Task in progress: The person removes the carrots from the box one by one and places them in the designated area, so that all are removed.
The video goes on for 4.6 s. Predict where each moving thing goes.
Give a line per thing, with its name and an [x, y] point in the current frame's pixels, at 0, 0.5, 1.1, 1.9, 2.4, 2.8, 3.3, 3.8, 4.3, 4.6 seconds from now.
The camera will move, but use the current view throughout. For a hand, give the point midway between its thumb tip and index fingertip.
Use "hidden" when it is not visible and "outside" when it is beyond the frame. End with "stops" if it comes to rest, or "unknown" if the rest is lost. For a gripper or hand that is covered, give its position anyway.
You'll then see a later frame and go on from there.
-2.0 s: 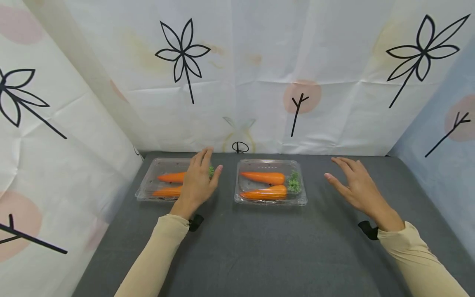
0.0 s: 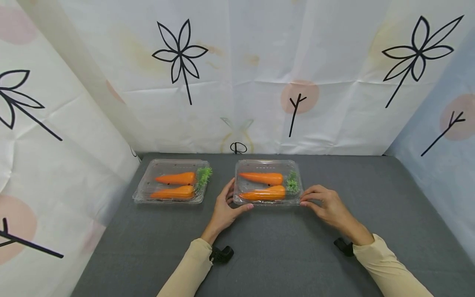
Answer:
clear plastic clamshell box: [269, 182] [269, 182] [269, 180] [269, 175] stops
right hand: [301, 205] [299, 203] [302, 190] [298, 129] [295, 123] [295, 126] [293, 134] [272, 179] [268, 193] [267, 197]

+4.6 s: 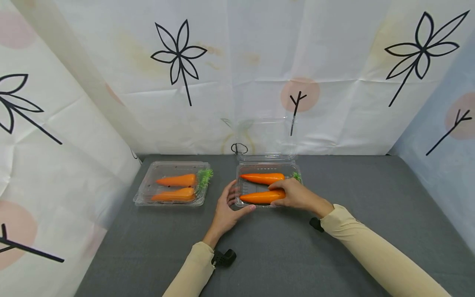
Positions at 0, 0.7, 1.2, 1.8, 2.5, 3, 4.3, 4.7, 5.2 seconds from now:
orange carrot with green top: [268, 197] [267, 192] [272, 176] [315, 170] [375, 183] [393, 192] stops
right hand: [269, 198] [267, 194] [274, 179] [319, 173] [379, 185] [398, 193] [344, 175] [304, 173] [279, 176]

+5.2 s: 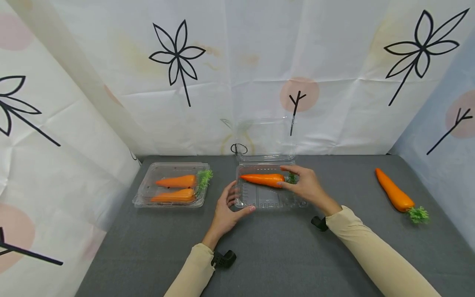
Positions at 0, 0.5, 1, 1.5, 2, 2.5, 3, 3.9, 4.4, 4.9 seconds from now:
orange carrot with green top: [267, 180] [267, 182] [264, 187] [265, 183] [289, 170] [338, 173] [365, 187] stops
left hand: [242, 195] [242, 194] [243, 194] [242, 194] [242, 195] [242, 195] [243, 194] [242, 194] [239, 195] [213, 193]
right hand: [279, 177] [270, 182] [263, 190] [264, 186] [287, 174] [337, 176] [365, 190] [368, 186] [358, 183] [332, 186]

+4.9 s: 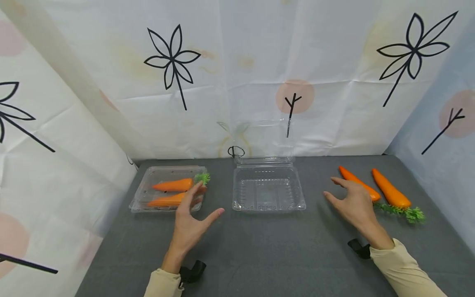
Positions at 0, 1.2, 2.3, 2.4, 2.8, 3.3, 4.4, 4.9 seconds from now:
left hand: [210, 196] [141, 204] stops
right hand: [329, 187] [312, 192] [254, 191] [243, 192] [208, 198] [193, 205] [193, 206] [188, 193]

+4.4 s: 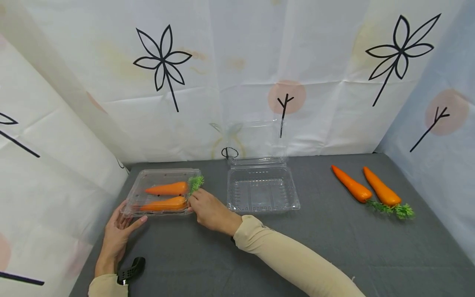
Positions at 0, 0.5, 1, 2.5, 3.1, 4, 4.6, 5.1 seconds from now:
orange carrot with green top: [167, 205] [167, 205] [167, 205] [167, 205] [168, 205] [157, 197] [173, 179] [239, 163]
right hand: [187, 209] [181, 196] [180, 155] [177, 172] [170, 206] [162, 200] [182, 185] [246, 172]

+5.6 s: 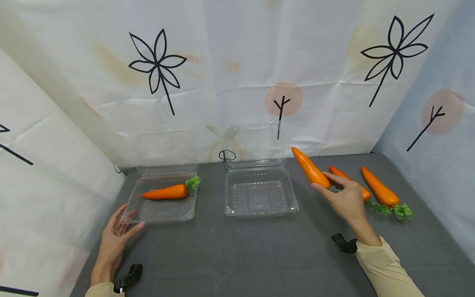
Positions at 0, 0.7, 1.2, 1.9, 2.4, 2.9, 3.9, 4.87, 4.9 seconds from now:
orange carrot with green top: [312, 171] [330, 190] stops
orange carrot with green top: [168, 193] [168, 193] [168, 193] [168, 193] [168, 193] [168, 193] [167, 197] [154, 190] [154, 189]
right hand: [318, 180] [334, 196] [334, 192] [287, 183] [243, 181] [191, 192] [168, 205] [162, 193] [162, 192]

